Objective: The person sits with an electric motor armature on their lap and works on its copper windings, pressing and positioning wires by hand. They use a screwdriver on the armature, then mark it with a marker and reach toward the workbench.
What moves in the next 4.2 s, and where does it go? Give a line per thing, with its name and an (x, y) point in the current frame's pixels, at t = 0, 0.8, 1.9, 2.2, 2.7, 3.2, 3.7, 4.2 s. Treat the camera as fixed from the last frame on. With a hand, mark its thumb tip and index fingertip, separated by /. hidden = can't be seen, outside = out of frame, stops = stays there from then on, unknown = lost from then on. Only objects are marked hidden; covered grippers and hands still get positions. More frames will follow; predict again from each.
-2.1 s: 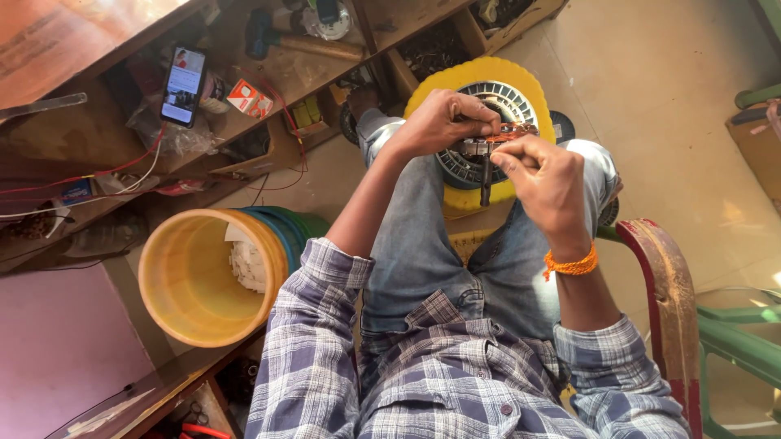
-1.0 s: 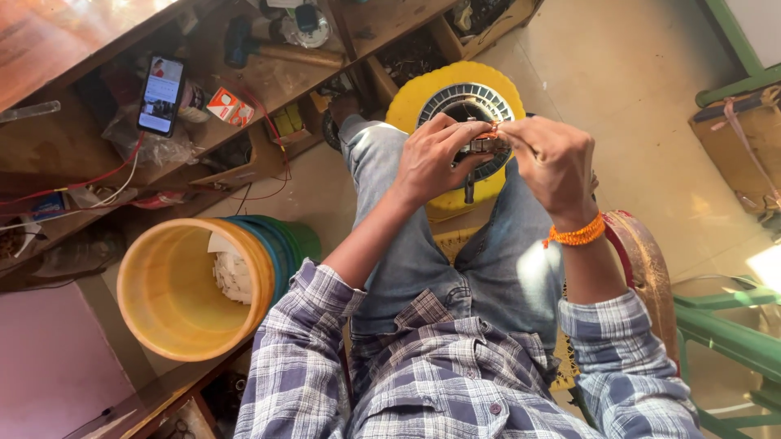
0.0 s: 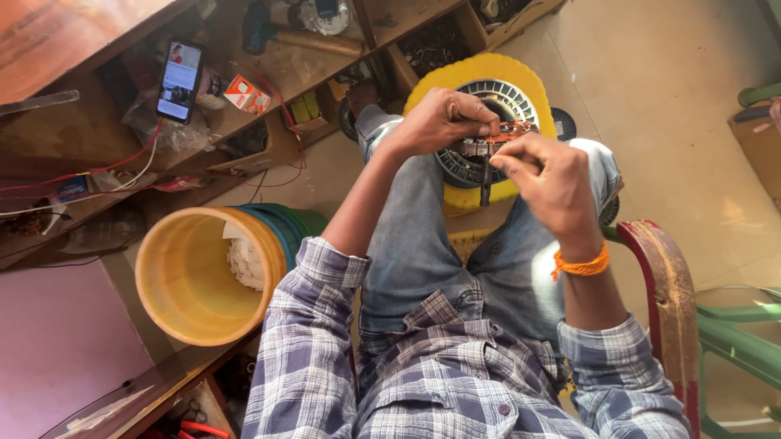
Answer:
left hand: (489, 133)/(495, 126) (506, 160)/(512, 123) (501, 127)/(506, 127) (490, 130)/(498, 120) (508, 163)/(515, 123) (513, 160)/(514, 121) (521, 118)/(517, 110) (485, 130)/(492, 123)
right hand: (499, 159)/(506, 155) (567, 149)/(572, 144) (514, 128)/(523, 126) (491, 164)/(496, 163) (536, 176)/(539, 178) (526, 115)/(528, 114) (516, 105)/(524, 103) (494, 158)/(499, 154)

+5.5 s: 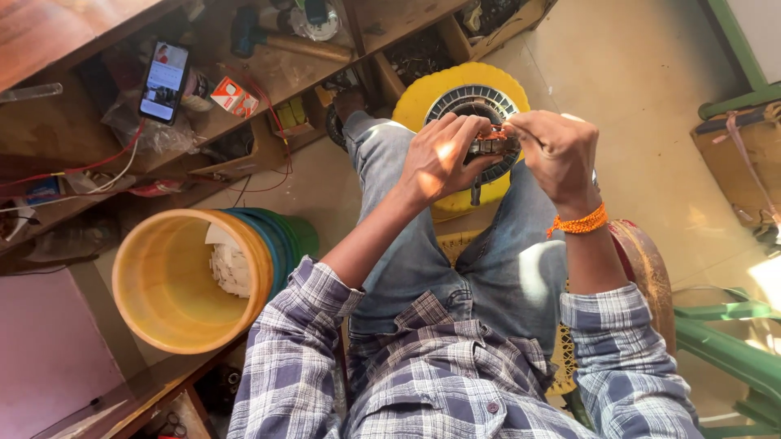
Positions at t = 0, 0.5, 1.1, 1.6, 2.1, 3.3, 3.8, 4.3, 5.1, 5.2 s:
left hand: (499, 161)/(486, 129) (506, 130)/(497, 124) (474, 138)/(481, 127) (491, 166)/(498, 129) (494, 164)/(499, 129) (483, 152)/(490, 128) (496, 163)/(497, 129) (511, 141)/(496, 121) (475, 136)/(484, 127) (476, 137)/(486, 125)
right hand: (510, 124)/(512, 119) (514, 116)/(521, 115) (482, 176)/(483, 175) (537, 166)/(536, 160) (509, 112)/(514, 108) (480, 185)/(486, 188) (531, 139)/(537, 138) (505, 110)/(512, 109) (482, 166)/(485, 163) (481, 173)/(478, 168)

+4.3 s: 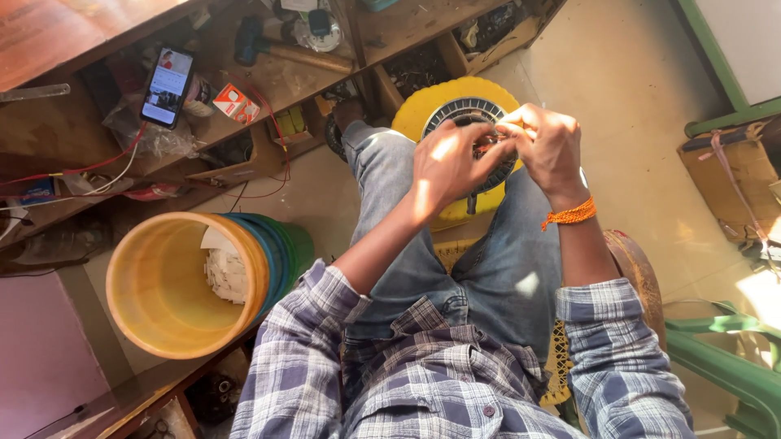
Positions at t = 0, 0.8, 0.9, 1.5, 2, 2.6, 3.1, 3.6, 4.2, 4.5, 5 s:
left hand: (507, 151)/(493, 132) (473, 146)/(482, 138) (474, 147)/(483, 136) (485, 171)/(482, 141) (490, 173)/(484, 139) (489, 142)/(484, 142) (470, 144)/(471, 142) (462, 153)/(466, 147) (490, 180)/(492, 144) (485, 176)/(493, 144) (502, 167)/(494, 130)
right hand: (502, 122)/(508, 122) (479, 175)/(482, 171) (478, 181)/(476, 177) (527, 163)/(533, 159) (497, 132)/(501, 127) (511, 126)/(518, 125) (472, 178)/(475, 177) (464, 182)/(463, 175) (496, 187)/(497, 182) (523, 164)/(527, 162) (501, 122)/(506, 121)

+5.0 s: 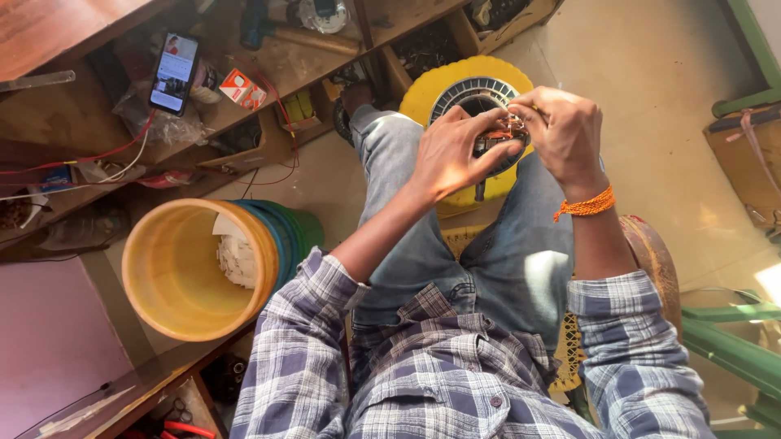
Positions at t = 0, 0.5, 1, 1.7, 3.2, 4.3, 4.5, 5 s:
motor armature with copper windings: (494, 138) (488, 141) (488, 141) (493, 138) (518, 138) (502, 140) stops
green-handled screwdriver: hidden hidden hidden hidden outside (506, 196) (497, 193) (495, 189)
left hand: (512, 150)/(504, 110) (499, 126)/(504, 122) (487, 125)/(489, 127) (484, 138)/(491, 124) (521, 166)/(528, 129) (483, 158)/(496, 137) stops
right hand: (512, 102)/(518, 100) (502, 109)/(510, 108) (502, 108)/(508, 106) (483, 178)/(480, 175) outside (504, 190)/(497, 185) (496, 184)/(489, 180) (495, 177)/(482, 178)

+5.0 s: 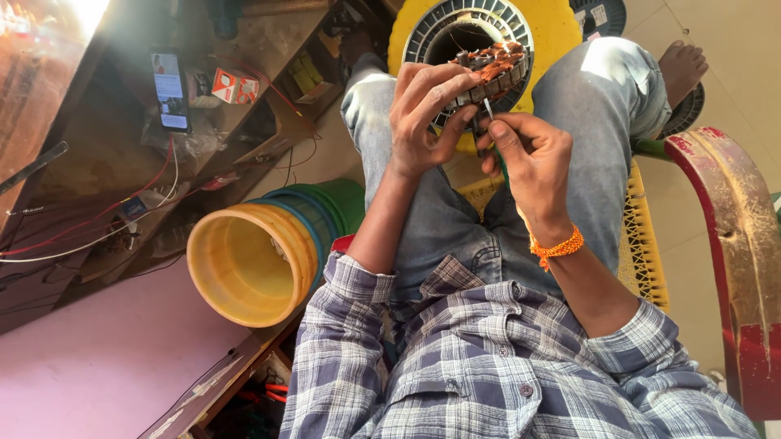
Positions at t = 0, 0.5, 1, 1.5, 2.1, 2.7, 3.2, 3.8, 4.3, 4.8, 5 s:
green-handled screwdriver: (498, 137) (496, 139) (493, 138) (499, 142) (511, 138) (525, 161) (513, 149) (508, 144) stops
right hand: (493, 123)/(482, 126) (490, 116)/(477, 123) (484, 108)/(474, 115) (492, 108)/(482, 118) (503, 133)/(498, 124) (521, 163)/(517, 151) (506, 151)/(507, 134) (504, 149)/(504, 133) (503, 150)/(497, 127) stops

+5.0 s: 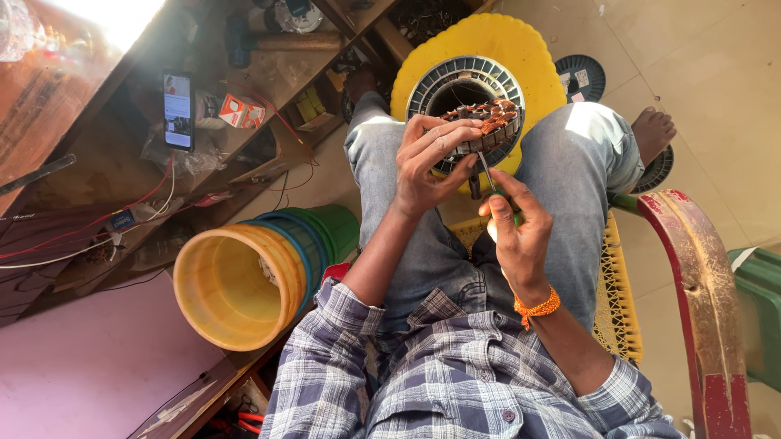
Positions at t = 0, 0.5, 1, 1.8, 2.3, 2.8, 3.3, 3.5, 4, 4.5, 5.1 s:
green-handled screwdriver: (498, 194) (496, 192) (497, 190) (500, 191) (498, 191) (493, 191) (496, 182) (495, 177) (500, 180) (584, 165) (558, 161)
left hand: (474, 155)/(476, 131) (473, 155)/(475, 131) (471, 157)/(474, 131) (471, 156)/(473, 131) (471, 157)/(473, 130) (470, 158)/(472, 131) (471, 155)/(446, 131) (472, 156)/(448, 134) (477, 157)/(448, 129) (483, 159)/(450, 130) (489, 168)/(455, 131)
right hand: (491, 197)/(491, 173) (490, 196)/(491, 172) (490, 195)/(490, 171) (492, 195)/(492, 171) (490, 195)/(490, 171) (484, 193)/(486, 168) (486, 181)/(488, 158) (486, 177)/(489, 155) (492, 184)/(495, 161) (568, 169)/(571, 150) (551, 171)/(548, 149)

